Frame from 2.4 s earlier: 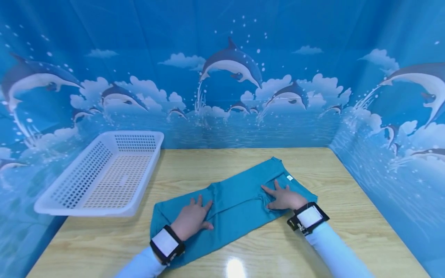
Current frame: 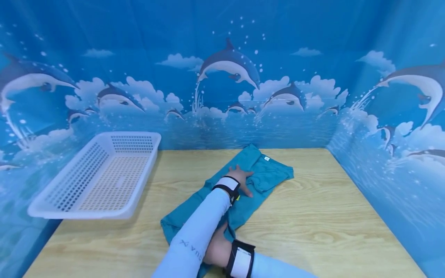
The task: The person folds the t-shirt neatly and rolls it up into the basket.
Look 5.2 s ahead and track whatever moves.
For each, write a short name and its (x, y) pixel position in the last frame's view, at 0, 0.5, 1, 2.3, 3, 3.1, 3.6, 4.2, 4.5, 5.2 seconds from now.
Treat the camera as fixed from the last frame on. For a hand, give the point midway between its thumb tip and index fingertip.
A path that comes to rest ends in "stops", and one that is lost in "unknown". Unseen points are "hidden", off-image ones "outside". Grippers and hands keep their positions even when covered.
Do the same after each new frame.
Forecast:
teal t-shirt: (240, 205) (241, 205) (239, 200) (241, 202) (233, 202) (232, 203) (233, 203) (232, 197) (232, 191) (232, 190)
left hand: (252, 184) (245, 180) (238, 176) (235, 171) (219, 205) (217, 218) (213, 245) (211, 227) (212, 215) (210, 211)

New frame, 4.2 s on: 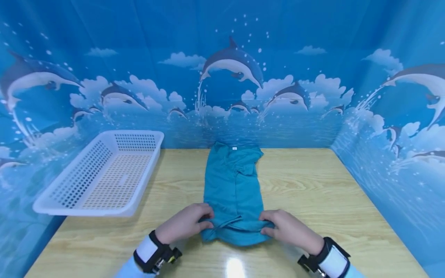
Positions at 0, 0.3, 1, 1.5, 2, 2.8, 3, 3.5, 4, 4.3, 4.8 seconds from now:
teal t-shirt: (234, 196) (234, 190) (234, 189) (234, 189) (236, 186) (236, 186) (236, 187) (231, 186) (231, 185) (231, 186) (232, 189)
left hand: (213, 226) (214, 214) (212, 210) (220, 205) (236, 217) (232, 216) (232, 215) (230, 214) (229, 208) (228, 208) (215, 204)
right hand: (258, 230) (255, 219) (247, 220) (247, 220) (245, 216) (246, 210) (245, 211) (240, 214) (239, 210) stops

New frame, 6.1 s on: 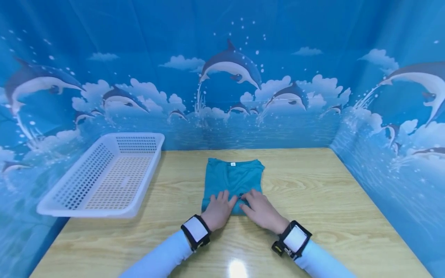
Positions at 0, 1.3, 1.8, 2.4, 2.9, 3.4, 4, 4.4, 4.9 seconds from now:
teal t-shirt: (234, 187) (232, 194) (234, 194) (235, 201) (235, 202) (233, 205) (235, 209) (235, 210) (237, 212)
left hand: (230, 206) (225, 209) (228, 205) (230, 216) (227, 218) (223, 211) (222, 214) (224, 207) (233, 217)
right hand: (240, 202) (242, 214) (239, 212) (247, 219) (243, 212) (242, 213) (245, 220) (244, 220) (247, 217)

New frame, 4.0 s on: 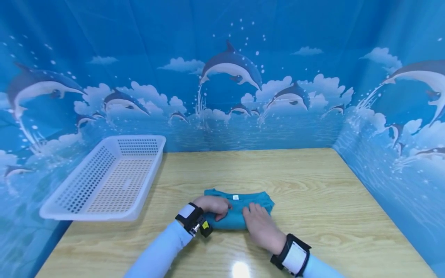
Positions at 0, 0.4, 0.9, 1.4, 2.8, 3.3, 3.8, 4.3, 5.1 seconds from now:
teal t-shirt: (237, 211) (236, 211) (239, 214) (240, 219) (235, 217) (233, 216) (235, 216) (235, 218) (214, 206)
left hand: (223, 216) (225, 209) (235, 220) (230, 219) (225, 213) (223, 205) (223, 205) (210, 212) (182, 204)
right hand: (246, 222) (246, 222) (249, 219) (254, 225) (241, 213) (241, 213) (246, 212) (256, 216) (238, 208)

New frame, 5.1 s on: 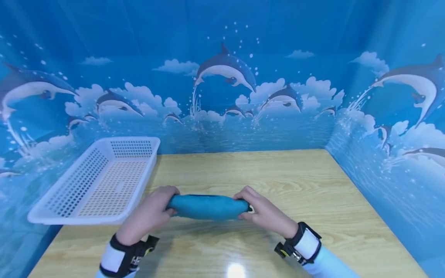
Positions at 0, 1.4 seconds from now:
teal t-shirt: (209, 207) (77, 200)
left hand: (177, 205) (37, 204)
right hand: (233, 209) (112, 198)

